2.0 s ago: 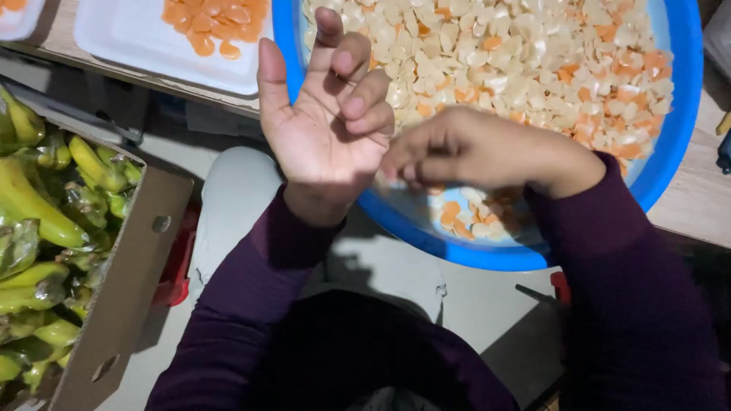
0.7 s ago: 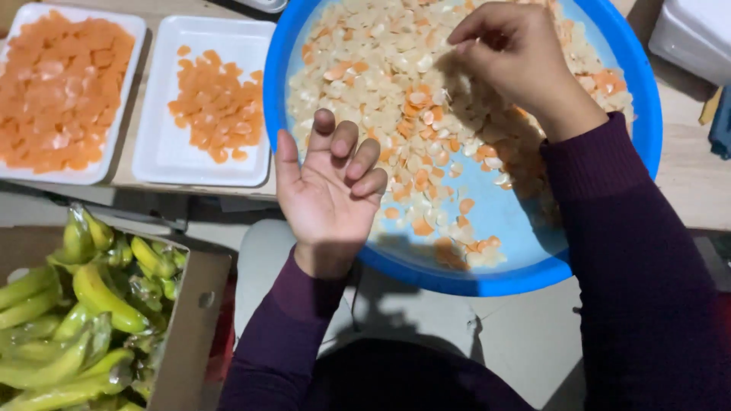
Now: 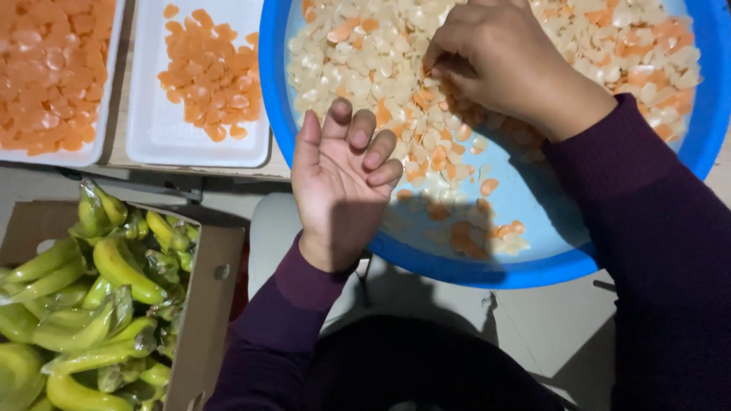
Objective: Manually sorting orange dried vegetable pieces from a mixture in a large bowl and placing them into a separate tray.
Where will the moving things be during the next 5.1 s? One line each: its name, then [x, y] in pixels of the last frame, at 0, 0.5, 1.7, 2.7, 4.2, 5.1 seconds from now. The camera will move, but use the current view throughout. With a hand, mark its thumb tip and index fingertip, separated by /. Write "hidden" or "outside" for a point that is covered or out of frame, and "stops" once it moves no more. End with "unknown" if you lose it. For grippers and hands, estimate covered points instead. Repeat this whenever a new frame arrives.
handful of orange dried pieces: hidden [359, 164] outside hidden hidden hidden
left hand: [314, 116]/[341, 119] [315, 114]/[338, 118] [334, 110]/[368, 90] [319, 112]/[352, 92] [301, 114]/[339, 79] [300, 113]/[340, 76]
right hand: [439, 66]/[433, 67] [434, 56]/[435, 49] [425, 51]/[430, 55] [428, 56]/[433, 61] [451, 98]/[451, 110] [436, 63]/[432, 65]

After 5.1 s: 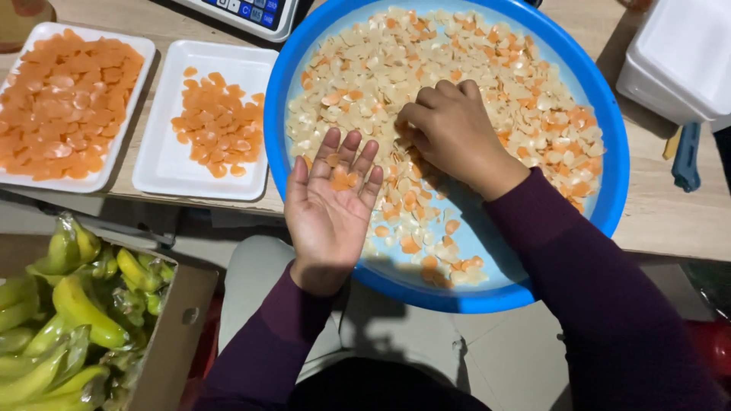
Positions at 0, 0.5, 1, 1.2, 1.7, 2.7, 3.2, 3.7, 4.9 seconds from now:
left hand: [301, 159]/[335, 133] [302, 156]/[342, 131] [271, 163]/[302, 128] [287, 161]/[327, 129] [276, 164]/[309, 129] [295, 159]/[337, 129] [303, 159]/[345, 131] [267, 167]/[301, 131] [278, 164]/[312, 133]
right hand: [409, 129]/[406, 130] [376, 139]/[370, 134] [377, 179]/[377, 178] [364, 154]/[355, 143] [372, 151]/[375, 148] [365, 133]/[370, 137] [363, 138]/[369, 143] [370, 189]/[367, 176] [336, 85]/[337, 85]

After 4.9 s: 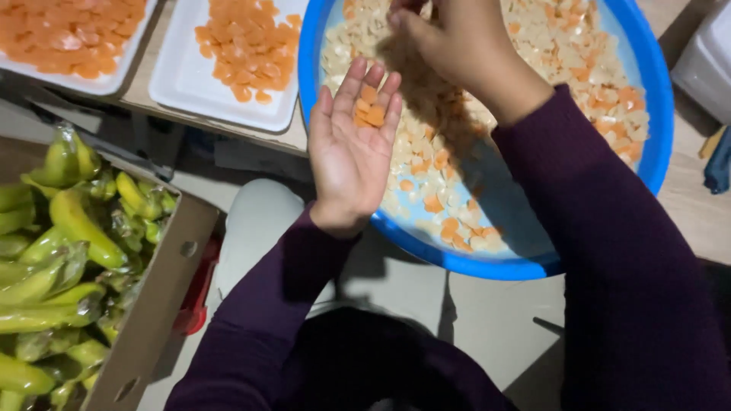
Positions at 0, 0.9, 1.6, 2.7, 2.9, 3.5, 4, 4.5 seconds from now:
left hand: [322, 90]/[361, 62] [322, 95]/[354, 79] [354, 91]/[383, 69] [354, 93]/[384, 73] [357, 94]/[387, 75] [365, 92]/[396, 75] [359, 94]/[389, 75] [360, 92]/[390, 73]
right hand: [394, 10]/[396, 11] [476, 91]/[464, 89] [447, 98]/[443, 99] [501, 79]/[488, 83] [484, 95]/[471, 96] [448, 79]/[446, 72] [442, 53]/[439, 54] [445, 54]/[450, 62]

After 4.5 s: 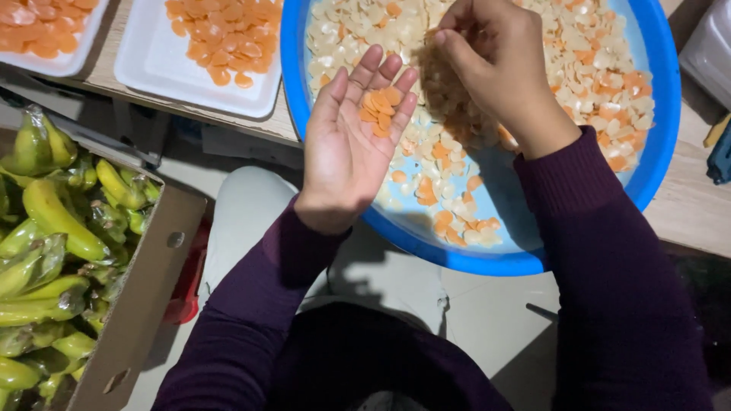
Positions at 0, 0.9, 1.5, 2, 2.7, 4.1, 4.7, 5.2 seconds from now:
left hand: [342, 75]/[375, 54] [316, 78]/[349, 50] [323, 75]/[352, 58] [321, 78]/[349, 60] [322, 78]/[349, 60] [325, 77]/[352, 60] [326, 76]/[356, 58] [332, 74]/[361, 57]
right hand: [436, 34]/[441, 42] [452, 75]/[450, 64] [455, 140]/[456, 134] [410, 97]/[427, 99] [428, 92]/[418, 90] [493, 32]/[497, 29] [467, 83]/[472, 90] [427, 43]/[417, 46]

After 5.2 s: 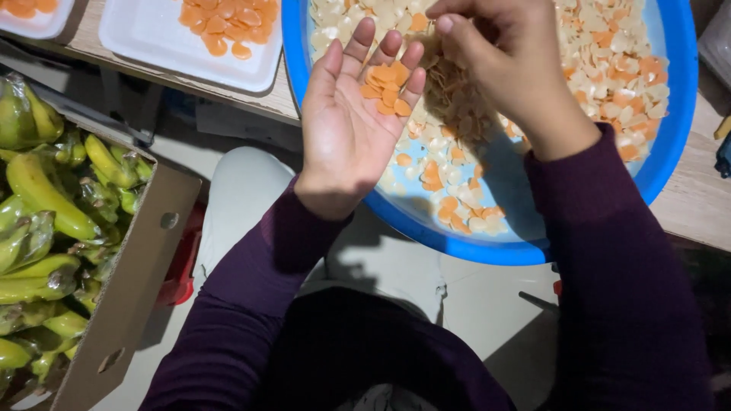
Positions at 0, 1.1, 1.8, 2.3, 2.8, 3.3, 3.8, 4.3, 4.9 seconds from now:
left hand: [337, 45]/[368, 27] [340, 44]/[378, 26] [347, 43]/[386, 27] [347, 46]/[389, 30] [345, 47]/[389, 29] [344, 46]/[388, 30] [308, 45]/[355, 21] [314, 44]/[359, 23] [336, 25]/[373, 10]
right hand: [441, 14]/[429, 17] [461, 74]/[459, 79] unknown

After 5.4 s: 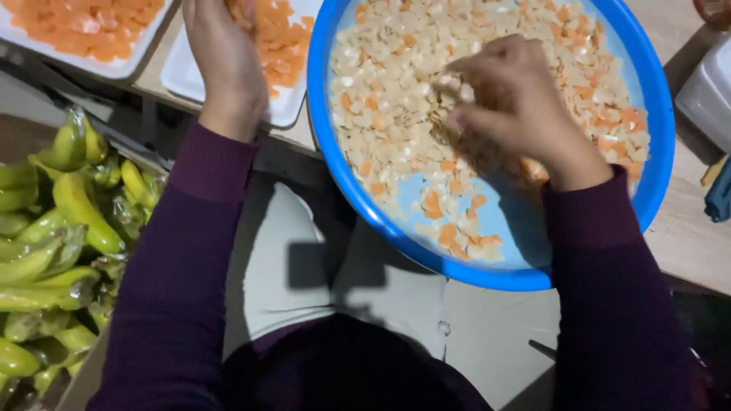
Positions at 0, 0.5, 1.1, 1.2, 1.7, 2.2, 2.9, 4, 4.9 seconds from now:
right hand: [450, 113]/[447, 80] [456, 172]/[446, 179] [477, 232]/[449, 224] [493, 192]/[474, 185] [575, 196]/[578, 179] [564, 168]/[565, 149] [482, 113]/[461, 110] [443, 124]/[447, 114] [438, 151]/[441, 151]

